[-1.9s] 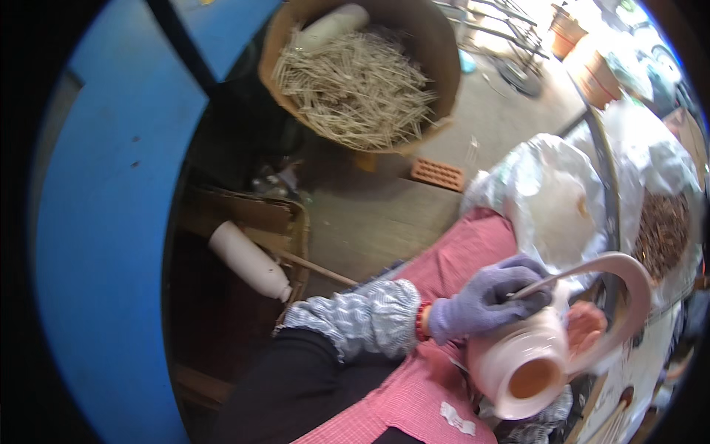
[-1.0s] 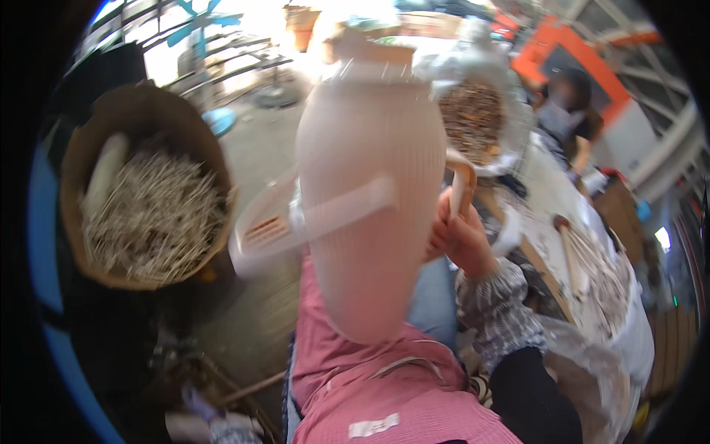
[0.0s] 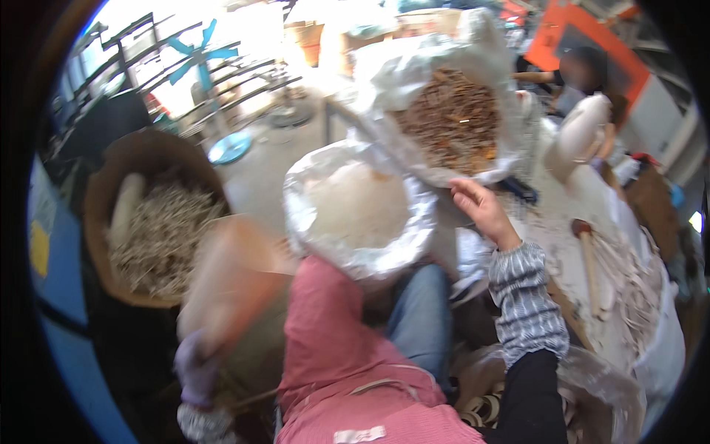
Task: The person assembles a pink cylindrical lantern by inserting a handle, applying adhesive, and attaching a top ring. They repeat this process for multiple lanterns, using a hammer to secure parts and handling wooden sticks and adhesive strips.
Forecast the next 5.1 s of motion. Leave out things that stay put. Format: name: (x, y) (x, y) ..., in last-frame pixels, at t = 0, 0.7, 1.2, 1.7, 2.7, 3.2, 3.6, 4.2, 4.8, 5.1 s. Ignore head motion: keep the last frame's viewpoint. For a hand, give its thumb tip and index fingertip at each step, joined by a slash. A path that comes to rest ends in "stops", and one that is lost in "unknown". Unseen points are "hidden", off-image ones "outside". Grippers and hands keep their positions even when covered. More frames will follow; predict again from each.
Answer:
pink plastic flask shell with side handle: (233, 283) (318, 340) (249, 298) (263, 306) (452, 216) (411, 229) (425, 247) (415, 269) (367, 296) (368, 295)
thin plastic sprue stick: hidden (187, 288) (154, 261) (185, 322) hidden hidden hidden hidden hidden hidden
translucent sealing ring: hidden hidden (361, 237) (390, 227) (473, 215) hidden hidden hidden hidden hidden
left hand: (206, 361)/(198, 343) (200, 352)/(150, 234) (183, 288)/(126, 221) (218, 309)/(197, 316) (446, 252)/(450, 187) (437, 277)/(456, 212) (431, 309)/(462, 263) (343, 170)/(332, 175) (324, 202)/(309, 210) (325, 203)/(311, 213)
right hand: (452, 197)/(451, 181) (333, 290)/(312, 277) (359, 237)/(361, 234) (387, 227)/(385, 232) (468, 232)/(463, 213) (441, 263)/(436, 256) (442, 300)/(444, 298) (504, 208)/(504, 200) stops

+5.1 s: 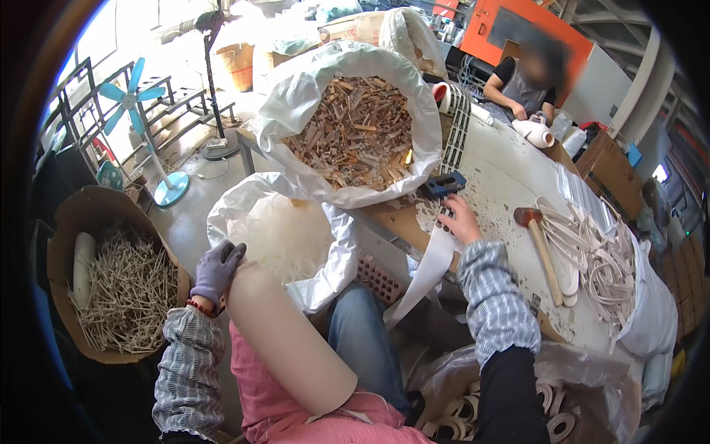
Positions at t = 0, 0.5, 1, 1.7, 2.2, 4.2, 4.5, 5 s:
pink plastic flask shell with side handle: (288, 336) (273, 340) (274, 341) (272, 343) (283, 343) (313, 391) (313, 388) (313, 376)
narrow black label sticker: (447, 215) (373, 264) (264, 329) (268, 331) hidden hidden hidden hidden
copper handle trim strip: hidden hidden hidden hidden hidden (290, 342) (293, 341) (306, 351)
left hand: (241, 249)/(232, 259) (241, 301)/(232, 256) (252, 307)/(248, 281) (256, 324)/(250, 283) (265, 326)/(248, 286) (286, 354)/(292, 340) (286, 349)/(290, 341) (284, 357)/(283, 346)
right hand: (437, 219)/(439, 204) (410, 249)/(412, 246) (278, 328)/(279, 325) (277, 323)/(281, 325) (295, 335)/(297, 300) (307, 346)/(300, 336) (307, 347)/(300, 336) (372, 181)/(376, 177)

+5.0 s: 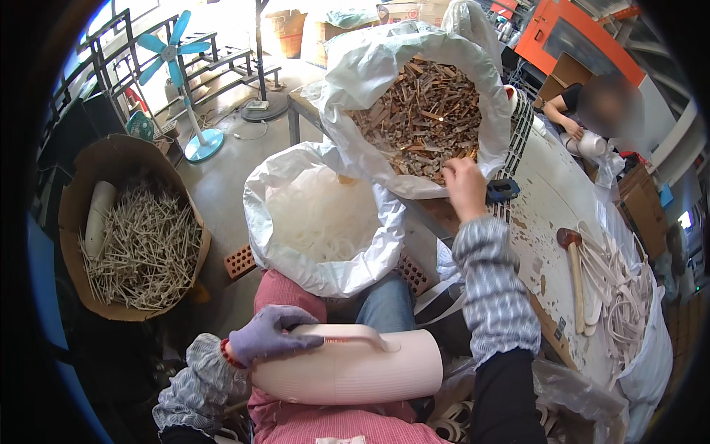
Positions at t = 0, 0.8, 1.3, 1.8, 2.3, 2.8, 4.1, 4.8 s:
pink plastic flask shell with side handle: (346, 366) (325, 367) (314, 352) (347, 350) (414, 374) (391, 345) (297, 283) (329, 290)
copper handle trim strip: (344, 340) hidden hidden hidden (440, 361) (410, 291) (258, 230) (303, 217)
copper handle trim strip: hidden (333, 330) (310, 379) hidden hidden hidden hidden hidden
pink plastic base ring: hidden hidden hidden hidden hidden hidden (427, 311) (438, 280)
left hand: (320, 343)/(319, 330) (309, 352)/(312, 340) (303, 396)/(293, 370) (318, 378)/(324, 349) (361, 322)/(362, 302) (324, 269)/(333, 266) (189, 286)/(215, 287) (212, 299)/(214, 277)
right hand: (440, 172)/(444, 169) (328, 340)/(323, 329) (321, 391)/(319, 380) (345, 379)/(347, 358) (440, 363)/(442, 348) (475, 397)/(478, 396) (442, 325)/(434, 300) (433, 295)/(433, 277)

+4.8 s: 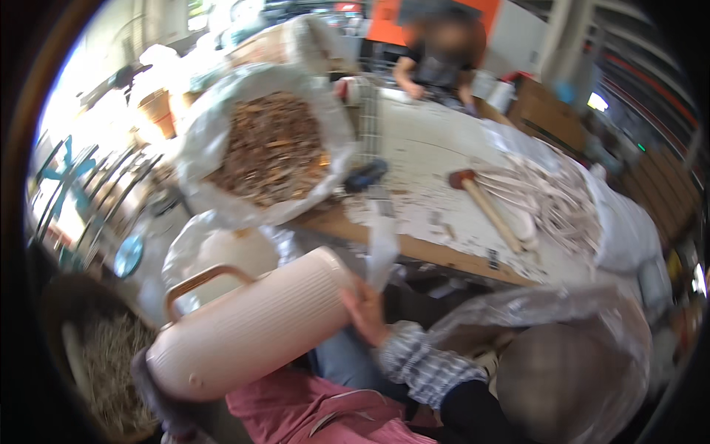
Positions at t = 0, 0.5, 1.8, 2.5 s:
pink plastic flask shell with side handle: (250, 327) (255, 347) (298, 315) (319, 369)
copper handle trim strip: (203, 279) (238, 285) hidden hidden
pink plastic base ring: (339, 280) (351, 336) (389, 309) hidden
left hand: (173, 371)/(169, 354) (135, 332)/(140, 324) (182, 305)/(190, 285) (331, 431)/(334, 391)
right hand: (340, 294)/(335, 279) (347, 293)/(325, 309) (463, 271)/(440, 225) (528, 245)/(521, 236)

